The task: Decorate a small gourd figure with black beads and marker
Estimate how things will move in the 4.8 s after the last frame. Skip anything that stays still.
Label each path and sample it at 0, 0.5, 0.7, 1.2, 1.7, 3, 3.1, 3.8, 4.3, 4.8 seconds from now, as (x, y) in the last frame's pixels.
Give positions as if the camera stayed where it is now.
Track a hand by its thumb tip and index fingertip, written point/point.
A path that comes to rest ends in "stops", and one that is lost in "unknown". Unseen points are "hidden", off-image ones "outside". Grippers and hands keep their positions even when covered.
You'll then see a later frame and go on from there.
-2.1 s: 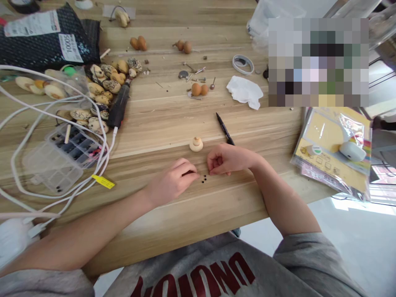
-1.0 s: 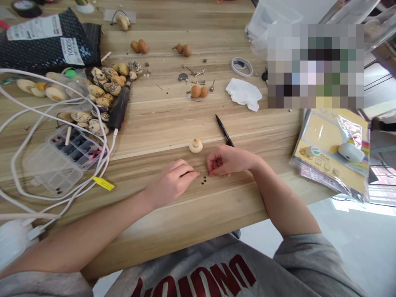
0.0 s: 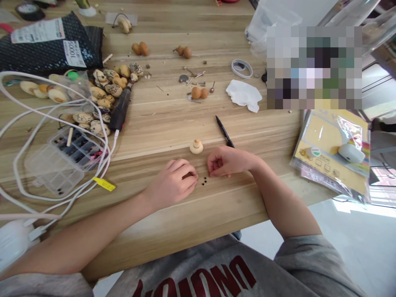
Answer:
left hand: (196, 181)/(194, 183) (194, 179)/(195, 180) (195, 179)/(196, 180) (194, 178)/(195, 179) (195, 179)/(196, 180) (192, 178)/(194, 179) (192, 179)/(194, 180) (197, 188)/(202, 187) (197, 184)/(196, 187) (200, 184)/(192, 182)
right hand: (214, 176)/(216, 177) (214, 176)/(216, 177) (213, 177)/(216, 176) (213, 176)/(216, 177) (213, 176)/(216, 177) (214, 175)/(217, 177) (215, 175)/(217, 177) (206, 177)/(217, 176) (212, 171)/(210, 176) (194, 176)/(196, 179)

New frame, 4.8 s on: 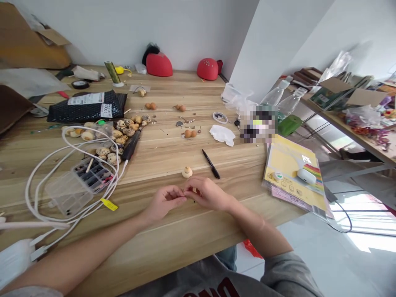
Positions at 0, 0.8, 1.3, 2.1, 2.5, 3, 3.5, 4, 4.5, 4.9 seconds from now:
left hand: (189, 200)/(184, 200) (186, 197)/(180, 193) (182, 196)/(181, 192) (182, 196)/(179, 193) (181, 195)/(178, 191) (183, 198)/(176, 196) (183, 196)/(175, 194) (184, 199)/(173, 195) (183, 197)/(175, 194) (184, 201)/(173, 197)

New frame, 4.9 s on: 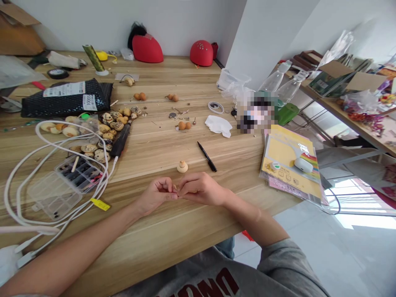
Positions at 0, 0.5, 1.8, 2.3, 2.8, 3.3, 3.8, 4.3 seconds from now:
left hand: (178, 198)/(168, 193) (179, 201)/(169, 196) (181, 201)/(172, 198) (181, 199)/(171, 196) (174, 196)/(167, 191) (85, 163)/(85, 160) (93, 174)/(93, 172) (86, 174)/(88, 170)
right hand: (180, 196)/(182, 200) (178, 200)/(181, 202) (179, 196)/(189, 193) (188, 173)/(196, 176) (201, 154)/(206, 158) (208, 154)/(212, 159) (206, 155)/(210, 159) (204, 158)/(207, 162)

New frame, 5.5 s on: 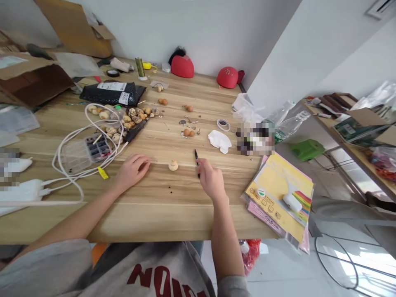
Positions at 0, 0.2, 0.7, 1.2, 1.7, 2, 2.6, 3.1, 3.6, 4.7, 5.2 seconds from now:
white tape roll: (223, 125) (223, 125) (223, 125) (223, 125) (223, 125) (223, 123) (222, 116) (177, 167) (132, 190) (125, 182) (123, 183)
left hand: (148, 164)/(149, 162) (145, 164)/(147, 164) (128, 193)/(121, 204) (129, 189)/(144, 187) (131, 186)/(138, 184) (131, 185)/(136, 184) (132, 187)/(137, 185) (133, 197)/(140, 190) (126, 207)/(127, 212) (126, 184)/(129, 191) (123, 181)/(131, 179)
right hand: (203, 167)/(195, 162) (210, 166)/(201, 159) (216, 168)/(209, 171) (212, 166)/(203, 169) (211, 129)/(208, 126) (216, 128)/(214, 128) (218, 120)/(216, 120) (176, 173)/(175, 173) (146, 197)/(146, 197) (129, 175)/(126, 179) (123, 198)/(112, 199)

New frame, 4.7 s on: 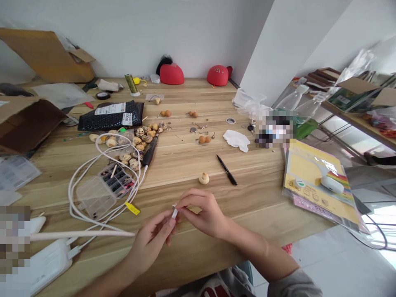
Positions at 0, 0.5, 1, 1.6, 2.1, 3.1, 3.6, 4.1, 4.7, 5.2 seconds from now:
white tape roll: (174, 216) (167, 215) (166, 213) (163, 212) (170, 215) (170, 220) (166, 240) (168, 249) (164, 242) (161, 214)
left hand: (176, 218)/(176, 223) (171, 216)/(174, 208) (173, 220)/(174, 197) (174, 226)/(175, 199) (171, 228)/(180, 222) (169, 224)/(162, 230) (169, 238)/(155, 238) (170, 240)/(161, 234) (170, 238)/(153, 239) (168, 234)/(157, 244)
right hand: (178, 207)/(175, 212) (181, 238)/(170, 242) (180, 232)/(175, 245) (182, 218)/(178, 214) (177, 227)/(172, 219) (180, 236)/(172, 241) (174, 266)/(178, 266) (175, 274)/(183, 275) (170, 252)/(163, 254) (174, 232)/(173, 233)

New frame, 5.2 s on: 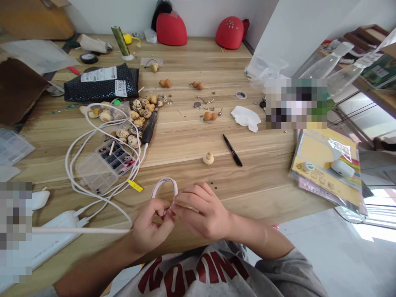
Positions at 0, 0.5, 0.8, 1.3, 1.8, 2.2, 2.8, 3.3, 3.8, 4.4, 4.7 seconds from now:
white tape roll: (165, 194) (176, 201) (172, 217) (159, 180) (155, 178) stops
small piece of tape: hidden hidden hidden (204, 174) (202, 169) (182, 177) (170, 181) (177, 192) (180, 193) (177, 192) (177, 196)
left hand: (172, 212)/(161, 220) (174, 207)/(160, 216) (177, 215)/(158, 214) (169, 195)/(170, 186) (169, 185)/(174, 177) (171, 185)/(171, 176) (170, 187)/(169, 183) (175, 193)/(176, 195) (178, 192)/(179, 195) (177, 190)/(176, 193) (176, 194)/(177, 197)
right hand: (179, 211)/(177, 212) (177, 220)/(176, 218) (179, 230)/(175, 228) (210, 181)/(204, 176) (206, 171)/(202, 172) (192, 181)/(181, 178) (182, 207)/(164, 177) (177, 198)/(173, 191) (180, 191)/(182, 190) (180, 198)/(176, 199) (179, 202)/(179, 204)

